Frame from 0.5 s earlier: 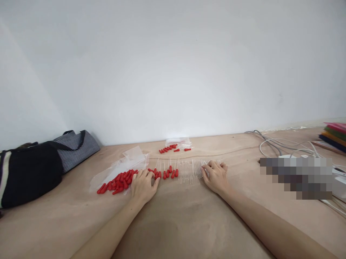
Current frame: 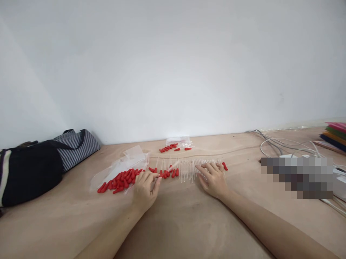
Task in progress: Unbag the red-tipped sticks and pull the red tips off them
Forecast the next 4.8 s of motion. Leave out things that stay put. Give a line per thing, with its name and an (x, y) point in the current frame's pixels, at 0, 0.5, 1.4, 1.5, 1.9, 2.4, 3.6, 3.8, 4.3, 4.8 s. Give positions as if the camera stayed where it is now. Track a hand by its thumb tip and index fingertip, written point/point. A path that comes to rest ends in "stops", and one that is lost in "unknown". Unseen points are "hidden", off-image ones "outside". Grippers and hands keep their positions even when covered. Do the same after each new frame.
red rubber tip: (162, 175) (179, 190) (170, 185) (171, 185) (170, 183) (143, 171) hidden hidden hidden hidden
clear glass stick: (172, 167) (189, 188) (199, 176) (203, 166) (213, 169) hidden hidden hidden hidden hidden
red rubber tip: (155, 170) (155, 170) (155, 170) (155, 170) (155, 170) (155, 170) (158, 171) (159, 171) (169, 188) (180, 192)
clear glass stick: hidden (156, 163) (156, 163) (156, 163) (156, 163) (156, 163) (160, 162) (161, 162) (183, 186) (187, 191)
left hand: (160, 179)/(160, 180) (176, 190)/(180, 192) (173, 185)/(172, 192) (172, 186)/(172, 189) (171, 186)/(175, 183) (145, 174)/(144, 172) (158, 172)/(160, 171) (158, 169)/(160, 171) (169, 187)/(170, 182) (180, 191)/(178, 199)
right hand: (200, 174)/(196, 168) (191, 186)/(186, 182) (202, 178)/(198, 178) (208, 172)/(202, 168) (215, 166)/(213, 169) (212, 167)/(211, 167) (202, 174)/(200, 175) (202, 174)/(200, 175) (191, 188)/(188, 176) (190, 190)/(190, 193)

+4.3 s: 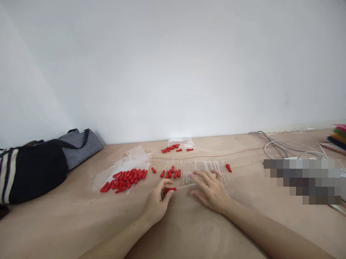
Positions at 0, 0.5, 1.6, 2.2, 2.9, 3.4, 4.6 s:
red rubber tip: (171, 189) (182, 192) hidden hidden hidden hidden hidden
clear glass stick: (185, 186) (189, 192) (215, 172) hidden hidden hidden hidden
red rubber tip: (162, 174) (162, 174) (162, 174) (162, 174) (159, 175) (180, 186) (166, 182)
clear glass stick: (165, 165) (165, 165) (165, 165) (165, 165) (165, 166) (190, 184) (223, 170)
left hand: (171, 188)/(172, 183) (182, 191)/(180, 200) (160, 175)/(159, 174) (163, 174)/(161, 175) (158, 176)/(158, 178) (178, 188)/(179, 190) (166, 185)/(168, 181)
right hand: (193, 189)/(190, 177) (193, 191)/(192, 194) (216, 168)/(213, 165) (212, 169)/(210, 167) (211, 169)/(209, 169) (195, 185)/(190, 179) (222, 164)/(221, 165)

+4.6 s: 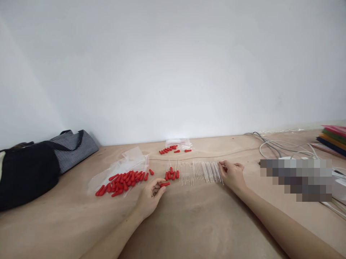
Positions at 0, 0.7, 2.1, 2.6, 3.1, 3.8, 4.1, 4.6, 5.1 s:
red rubber tip: (167, 176) (167, 176) (164, 176) (170, 188) (180, 194) (175, 190) (174, 187) (175, 189) (145, 173)
clear glass stick: (167, 166) (167, 166) (167, 167) (182, 181) (186, 193) (195, 170) (199, 169) (196, 171) hidden
left hand: (165, 187)/(167, 183) (160, 183)/(162, 180) (168, 177)/(168, 176) (168, 189)/(171, 187) (179, 194)/(180, 202) (175, 192)/(178, 193) (176, 192)/(179, 187) (177, 194)/(178, 189) (145, 177)/(145, 174)
right hand: (220, 164)/(218, 166) (215, 171)/(212, 171) (207, 180)/(202, 179) (197, 187)/(191, 179) (192, 191)/(190, 194) (205, 179)/(197, 172) (203, 166)/(200, 170) (199, 170)/(199, 173) (210, 180)/(207, 179)

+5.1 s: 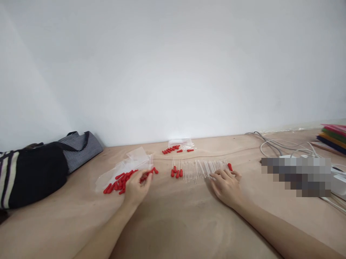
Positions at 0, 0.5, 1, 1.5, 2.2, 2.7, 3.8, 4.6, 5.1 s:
red rubber tip: (151, 171) (144, 162) hidden hidden hidden hidden hidden hidden hidden
red rubber tip: (156, 171) (156, 171) (157, 168) (160, 165) (165, 161) stops
red rubber tip: (172, 173) (172, 173) (172, 173) (173, 172) (178, 197) (183, 199) (180, 187) (181, 188) (168, 177)
clear glass stick: (172, 165) (172, 165) (172, 165) (173, 163) (184, 184) (190, 196) (209, 165) (216, 170) hidden
left hand: (151, 174)/(151, 172) (148, 163)/(149, 164) (156, 171)/(158, 172) (173, 170)/(170, 178) (173, 199)/(173, 202) (182, 202)/(183, 202) (181, 189)/(182, 191) (182, 192)/(181, 190) (166, 181)/(166, 177)
right hand: (213, 177)/(210, 177) (213, 176)/(210, 175) (213, 176)/(209, 176) (213, 177)/(209, 177) (201, 190)/(196, 182) (196, 193)/(192, 196) (215, 174)/(204, 167) (218, 167)/(216, 169) (215, 168)/(214, 170)

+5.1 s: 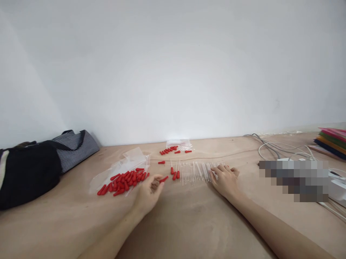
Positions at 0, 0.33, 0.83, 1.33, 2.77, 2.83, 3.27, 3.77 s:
red rubber tip: (161, 163) (161, 163) (162, 162) (140, 164) hidden hidden hidden hidden
red rubber tip: (164, 179) (133, 162) hidden hidden hidden hidden hidden hidden
red rubber tip: (172, 171) (172, 171) (172, 171) (172, 171) (177, 198) (178, 197) (172, 194) (171, 190)
clear glass stick: (171, 163) (171, 163) (171, 163) (171, 163) (186, 197) (187, 197) (191, 190) (216, 171)
left hand: (162, 183)/(162, 179) (131, 164)/(131, 164) (160, 164)/(162, 162) (143, 161)/(141, 160) (178, 200)/(180, 196) (179, 199)/(180, 201) (173, 194)/(174, 199) (173, 194)/(174, 188)
right hand: (213, 170)/(212, 172) (209, 173)/(207, 174) (209, 174)/(206, 175) (207, 176)/(204, 177) (192, 195)/(189, 196) (192, 196)/(190, 197) (197, 192)/(193, 193) (217, 168)/(215, 167)

